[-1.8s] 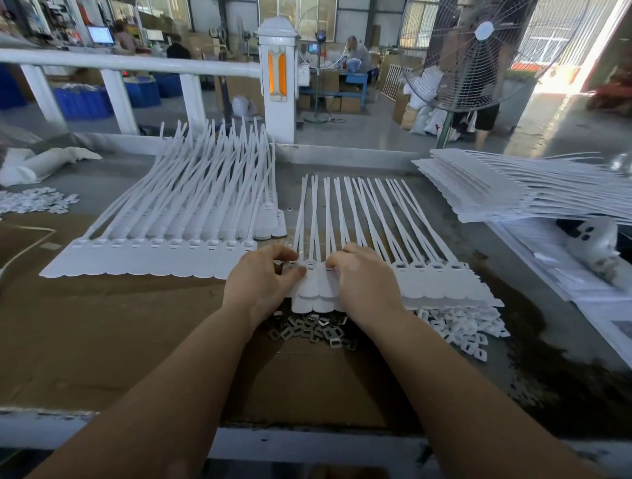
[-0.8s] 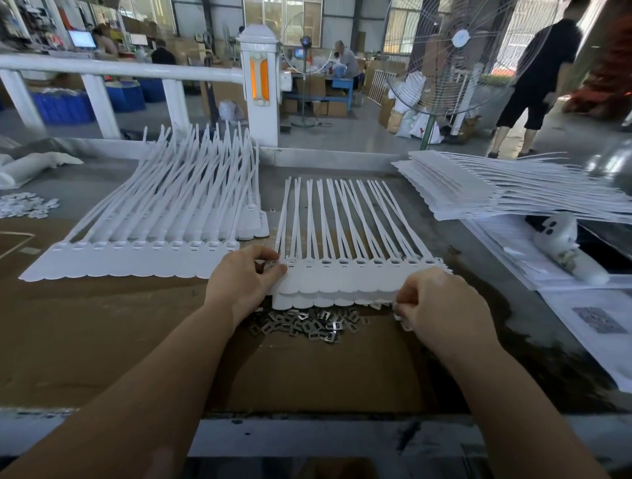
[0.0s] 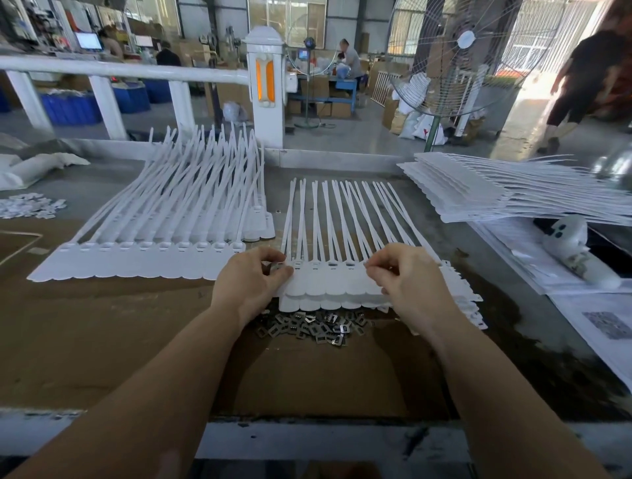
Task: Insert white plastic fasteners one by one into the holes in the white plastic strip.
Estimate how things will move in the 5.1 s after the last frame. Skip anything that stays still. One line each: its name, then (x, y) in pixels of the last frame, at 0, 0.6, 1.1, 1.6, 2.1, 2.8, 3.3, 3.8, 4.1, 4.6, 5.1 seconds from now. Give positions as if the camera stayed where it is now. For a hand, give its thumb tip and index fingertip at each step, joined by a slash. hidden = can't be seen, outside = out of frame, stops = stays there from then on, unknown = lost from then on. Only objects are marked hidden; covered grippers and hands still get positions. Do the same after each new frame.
small white plastic fastener: (366, 265) (341, 258) (330, 260) (329, 263) (328, 264) (329, 263) hidden hidden hidden hidden hidden
left hand: (290, 263)/(283, 255) (289, 262)/(283, 253) (288, 263)/(282, 253) (288, 262)/(282, 252) (287, 263)/(281, 254) (286, 258)/(283, 252) (277, 252)/(284, 249) (276, 249)/(283, 245) (283, 251)/(287, 248) (366, 283)/(370, 280) (388, 289)/(394, 291)
right hand: (369, 264)/(365, 265) (348, 254)/(341, 252) (333, 253)/(326, 252) (331, 254)/(326, 255) (345, 261)/(326, 256) (348, 272)/(340, 253) (349, 295)/(337, 270) (353, 287)/(344, 264) (380, 284)/(364, 265) (393, 284)/(379, 275) (397, 278)/(385, 267)

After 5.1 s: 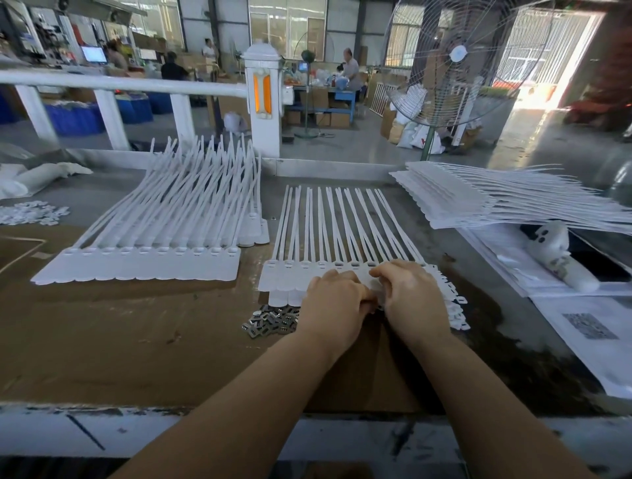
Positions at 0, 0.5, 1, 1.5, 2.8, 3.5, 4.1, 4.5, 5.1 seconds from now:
small white plastic fastener: hidden (372, 306) (375, 308) (334, 261) hidden hidden hidden hidden hidden
small white plastic fastener: hidden hidden hidden (372, 314) (372, 314) (372, 314) (372, 314) (372, 313) (374, 296)
left hand: (375, 291)/(381, 293) (374, 294)/(377, 290) (376, 303)/(381, 296) (345, 255)/(350, 254) (329, 252)/(337, 253) (342, 265)/(339, 267) (358, 282)/(364, 281) (373, 303)/(381, 303) (374, 289)/(378, 289)
right hand: (384, 281)/(373, 271) (384, 293)/(376, 288) (385, 290)/(375, 286) (385, 287)/(374, 282) (386, 289)/(377, 289) (380, 282)/(375, 285) (381, 283)/(375, 284) (386, 287)/(376, 284) (388, 288)/(379, 288)

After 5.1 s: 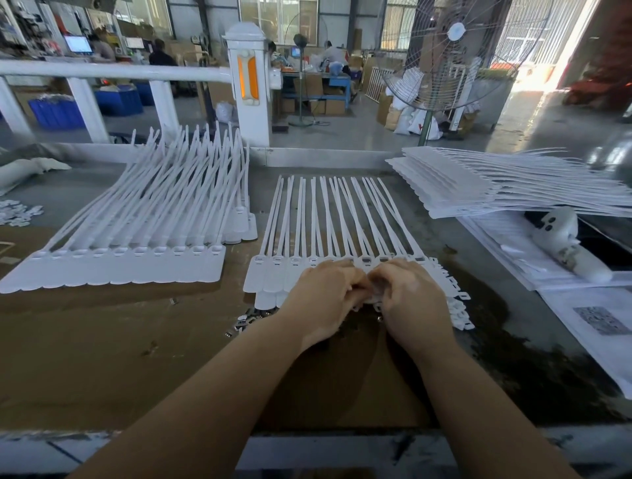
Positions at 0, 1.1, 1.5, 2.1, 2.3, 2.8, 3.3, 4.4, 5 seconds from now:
small white plastic fastener: (370, 294) (349, 258) (348, 259) hidden hidden hidden hidden hidden hidden
left hand: (370, 286)/(374, 286) (342, 247)/(350, 250) (344, 244)/(348, 246) (354, 251)/(352, 252) (356, 256)/(350, 258) (348, 252)/(348, 256) (351, 284)/(359, 284) (351, 288)/(351, 276) (354, 286)/(350, 285)
right hand: (384, 285)/(375, 285) (382, 280)/(375, 284) (379, 278)/(373, 282) (380, 277)/(375, 285) (380, 276)/(373, 283) (381, 277)/(373, 282) (374, 280)/(368, 281) (378, 280)/(362, 272) (381, 282)/(363, 272)

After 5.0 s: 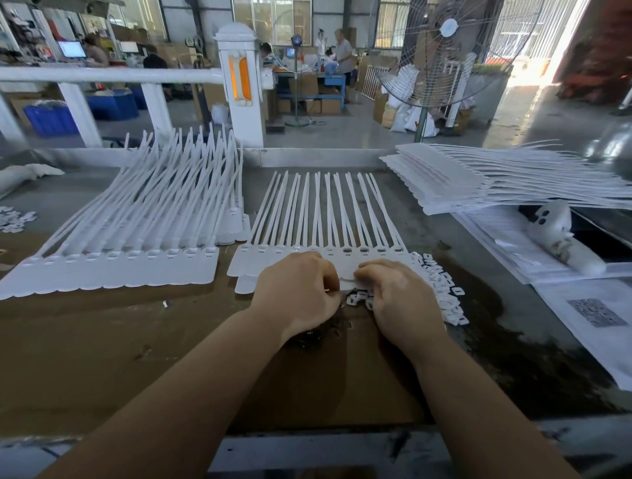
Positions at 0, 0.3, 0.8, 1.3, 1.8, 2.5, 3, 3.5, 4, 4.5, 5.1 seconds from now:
small white plastic fastener: (342, 295) (341, 293) (324, 257) (336, 252) (346, 252) hidden hidden hidden hidden hidden hidden
small white plastic fastener: hidden hidden hidden hidden hidden hidden hidden hidden hidden (381, 285) (361, 262)
left hand: (346, 285)/(343, 283) (344, 282)/(342, 281) (325, 254)/(328, 258) (338, 243)/(343, 245) (343, 243)/(346, 247) (351, 253)/(346, 250) (342, 261)/(355, 248) (363, 284)/(374, 284) (396, 324)/(398, 313) (379, 285)/(384, 278) (362, 262)/(363, 259)
right hand: (374, 280)/(356, 270) (376, 282)/(357, 273) (356, 276)/(347, 270) (358, 283)/(351, 281) (355, 281)/(350, 279) (355, 281)/(351, 280) (381, 283)/(371, 288) (394, 275)/(377, 276) (401, 275)/(379, 273) (400, 273)/(378, 271) (387, 273)/(371, 263)

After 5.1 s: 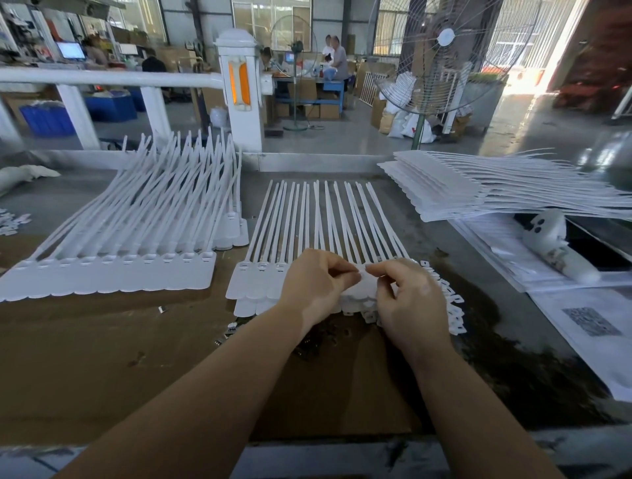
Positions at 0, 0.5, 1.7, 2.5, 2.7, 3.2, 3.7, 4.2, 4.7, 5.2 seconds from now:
small white plastic fastener: hidden hidden hidden (348, 292) (348, 289) (368, 265) stops
left hand: (361, 269)/(362, 265) (358, 270)/(359, 265) (337, 287)/(342, 279) (332, 296)/(338, 286) stops
right hand: (386, 280)/(370, 270) (370, 275)/(359, 265) (354, 289)/(350, 283) (349, 283)/(344, 280) (348, 284)/(345, 277) (372, 265)/(366, 258) (378, 253)/(371, 254) (382, 270)/(367, 262) (378, 264)/(368, 264) (379, 258)/(372, 255)

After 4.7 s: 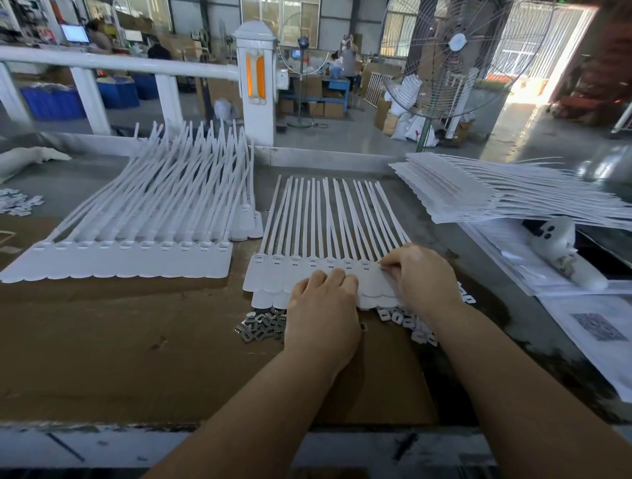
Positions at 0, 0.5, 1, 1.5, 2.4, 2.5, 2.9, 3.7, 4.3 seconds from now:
small white plastic fastener: hidden hidden hidden hidden (384, 310) (384, 308) (384, 293) (398, 262) (398, 263)
right hand: (393, 262)/(383, 261) (394, 256)/(387, 253) (395, 259)/(380, 257) (390, 263)/(377, 256) (379, 311)/(369, 305) (381, 308)/(371, 301) (386, 289)/(380, 288) (406, 252)/(400, 253) (411, 259)/(402, 257)

